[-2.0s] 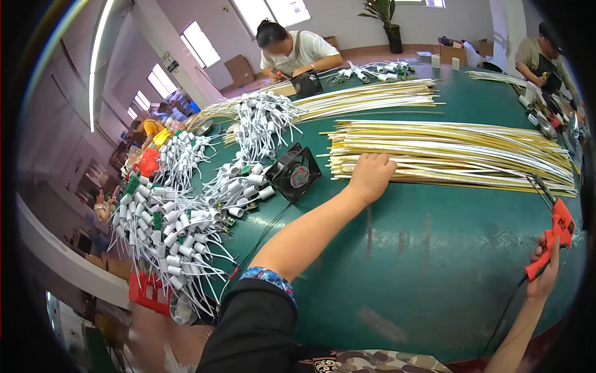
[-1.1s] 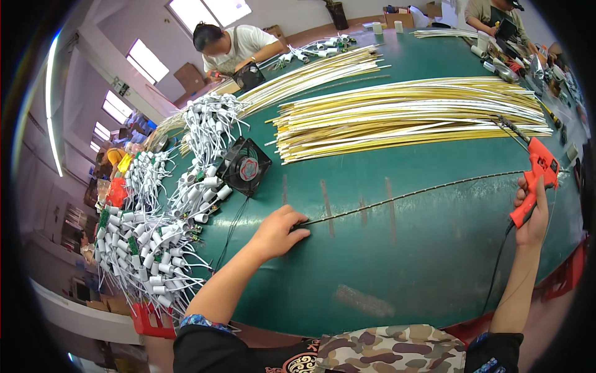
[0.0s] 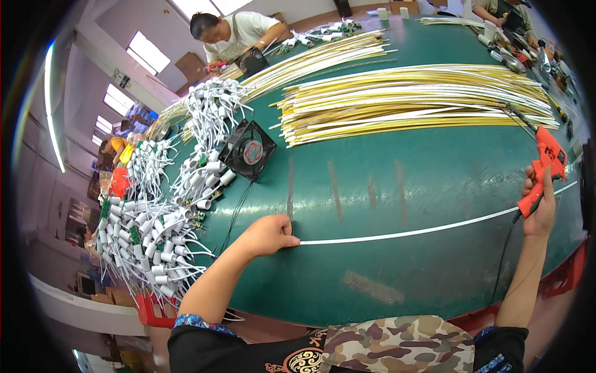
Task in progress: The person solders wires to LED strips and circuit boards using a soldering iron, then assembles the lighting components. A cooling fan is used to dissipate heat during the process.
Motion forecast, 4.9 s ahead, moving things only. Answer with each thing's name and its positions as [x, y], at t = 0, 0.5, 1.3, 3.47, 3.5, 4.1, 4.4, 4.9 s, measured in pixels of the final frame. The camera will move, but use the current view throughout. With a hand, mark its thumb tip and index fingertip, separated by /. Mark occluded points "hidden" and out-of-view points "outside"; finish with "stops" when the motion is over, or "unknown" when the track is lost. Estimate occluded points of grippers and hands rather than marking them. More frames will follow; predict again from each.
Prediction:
red soldering gun: [548, 162] [546, 162] [558, 166] [560, 169] [560, 169] [563, 168] [571, 173] [584, 186]
white LED strip with yellow backing: hidden hidden [433, 121] [440, 224] stops
white LED strip with yellow backing: hidden hidden hidden hidden hidden [422, 101] [423, 121] [433, 95]
white LED strip with yellow backing: hidden hidden hidden hidden hidden [420, 104] [419, 125] [438, 156]
white LED strip with yellow backing: hidden hidden hidden hidden hidden [425, 98] [429, 118] [436, 90]
left hand: [296, 243]/[283, 239] [312, 134]/[310, 131] [311, 147]/[305, 151] [307, 125]/[306, 119] [307, 127]/[306, 123] [293, 121]/[293, 121] [280, 165]/[278, 167] [258, 161]/[258, 159]
right hand: [548, 168]/[537, 161] [547, 171]/[536, 165] [557, 173]/[546, 167] [561, 178]/[550, 168] [561, 177]/[550, 168] [562, 176]/[551, 168] [570, 180]/[560, 171] [583, 194]/[576, 180]

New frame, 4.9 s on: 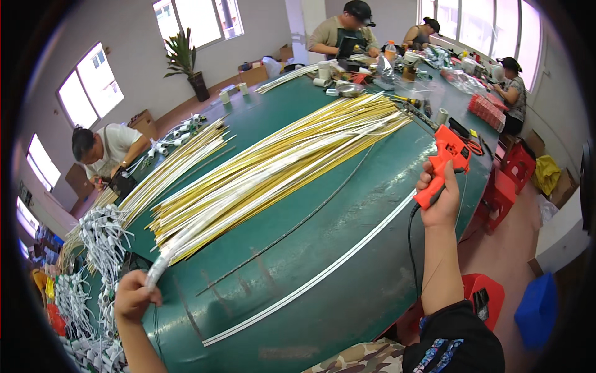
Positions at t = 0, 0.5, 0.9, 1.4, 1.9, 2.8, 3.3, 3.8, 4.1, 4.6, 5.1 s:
red soldering gun: [449, 155] [462, 155] [457, 154] [442, 154] [452, 154] [458, 158] [452, 157] [457, 150] [451, 152] [442, 171] [441, 174]
white LED strip with yellow backing: [261, 177] [313, 188] [303, 223] [336, 251] [336, 251] [336, 251] [336, 251] [328, 265] [325, 267] [296, 246] [315, 280]
white LED strip with yellow backing: [256, 175] [274, 180] [280, 215] [282, 206] [264, 189] [222, 147] [284, 205] [264, 214] stops
left hand: [146, 289]/[147, 287] [179, 285]/[177, 286] [166, 315]/[165, 304] [207, 293]/[206, 285] [111, 246]/[114, 242] [155, 283]/[158, 280] [190, 281]/[189, 281] [231, 360]/[228, 352] [224, 355]/[224, 347] [189, 324]/[191, 326] [200, 335]/[202, 335]
right hand: [451, 162]/[437, 158] [465, 167]/[447, 158] [457, 162]/[440, 155] [441, 163]/[427, 155] [449, 163]/[436, 156] [456, 164]/[444, 154] [450, 165]/[437, 157] [456, 156]/[441, 148] [450, 158]/[438, 149] [452, 154]/[440, 146] [453, 154]/[444, 141]

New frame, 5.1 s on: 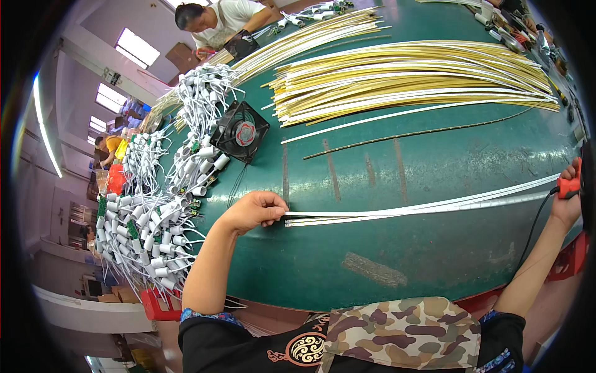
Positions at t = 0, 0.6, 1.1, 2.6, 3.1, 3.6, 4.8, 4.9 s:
red soldering gun: [575, 181] [575, 183] [572, 182] [576, 177] [572, 180] [573, 181] hidden [584, 171]
white LED strip with yellow backing: [425, 205] [423, 197] [420, 203] [427, 185] [423, 205] stops
white LED strip with yellow backing: [419, 132] [419, 132] [419, 132] [419, 132] [419, 132] [419, 132] [400, 106] [431, 173]
left hand: [284, 212]/[287, 213] [279, 199]/[282, 198] [291, 216]/[292, 216] [283, 202]/[282, 200] [290, 215]/[290, 216] [288, 215]/[273, 209] [260, 188]/[258, 193] [258, 205]/[255, 209]

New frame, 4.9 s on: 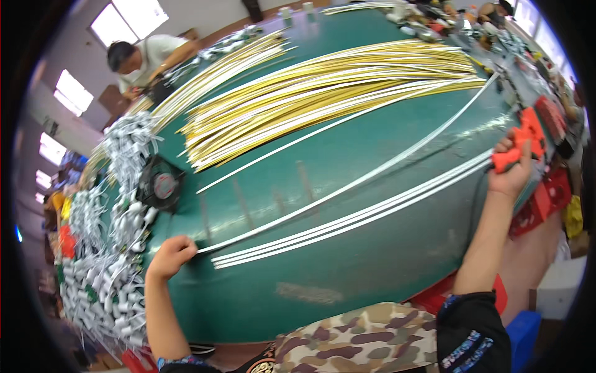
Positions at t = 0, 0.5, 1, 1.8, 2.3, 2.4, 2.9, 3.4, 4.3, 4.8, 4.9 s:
red soldering gun: [527, 136] [521, 146] [513, 156] [527, 137] [518, 146] [515, 146] [513, 156] [511, 159] [529, 139] stops
white LED strip with yellow backing: [359, 181] [347, 194] [351, 216] stops
white LED strip with yellow backing: hidden hidden hidden [333, 131] [323, 151] [324, 153] [347, 202] [350, 213] [355, 211] stops
white LED strip with yellow backing: hidden hidden hidden hidden hidden hidden hidden hidden [343, 108] [353, 177] [354, 181]
left hand: [193, 250]/[192, 254] [209, 246]/[211, 245] [221, 254]/[220, 251] [209, 193]/[205, 193] [201, 213]/[199, 216] [199, 222]/[197, 227] [211, 245]/[213, 245] [223, 247]/[212, 244] [223, 158]/[222, 157] [218, 223]/[216, 226] [218, 228]/[214, 229]
right hand: [527, 143]/[515, 129] [529, 139]/[520, 124] [533, 136]/[523, 121] [524, 142]/[515, 130] [528, 136]/[518, 128] [529, 133]/[517, 132] [530, 134]/[518, 131] [534, 129]/[521, 127] [524, 143]/[516, 131] [523, 141]/[514, 129] [528, 141]/[520, 129]

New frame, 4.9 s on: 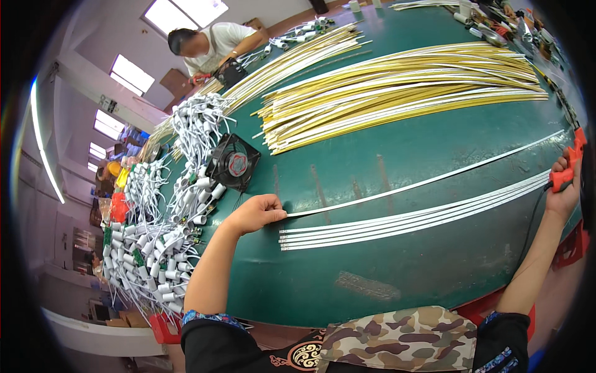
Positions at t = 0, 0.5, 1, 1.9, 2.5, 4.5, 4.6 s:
white LED strip with yellow backing: [419, 183] [414, 209] stops
white LED strip with yellow backing: hidden hidden hidden [429, 151] [422, 152] [407, 188] [407, 190]
white LED strip with yellow backing: hidden hidden hidden [421, 151] [405, 145] stops
white LED strip with yellow backing: hidden hidden hidden [417, 143] [402, 141] stops
white LED strip with yellow backing: hidden hidden hidden [419, 140] [406, 136] stops
left hand: [283, 214]/[279, 216] [288, 228]/[278, 227] [289, 157]/[283, 155] [289, 179]/[287, 178] [285, 187]/[281, 180] [356, 230]/[349, 192] unknown

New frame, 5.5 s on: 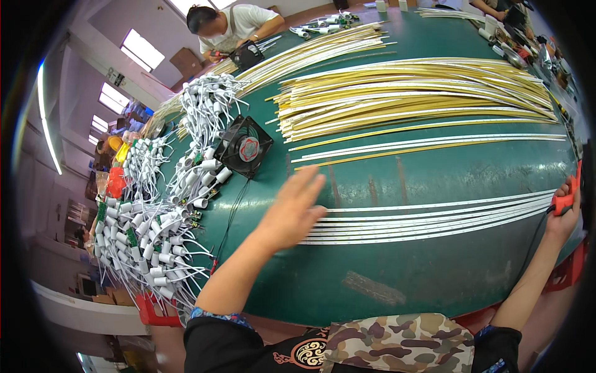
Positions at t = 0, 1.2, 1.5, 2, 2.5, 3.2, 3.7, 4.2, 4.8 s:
white LED strip with yellow backing: [419, 149] [419, 149] [419, 149] [419, 149] [419, 149] [419, 149] [421, 150] [423, 186] [419, 202]
left hand: [320, 211]/[321, 176] [289, 219]/[285, 206] [285, 223]/[283, 208] [288, 221]/[284, 206] [281, 212]/[281, 208] [290, 198]/[281, 194] [294, 167]/[295, 165] [284, 203]/[282, 205] [292, 193]/[285, 187]
right hand: [575, 189]/[571, 177] [572, 188]/[569, 175] [572, 187]/[569, 175] [574, 188]/[571, 176] [578, 177]/[570, 180] [574, 186]/[570, 173] stops

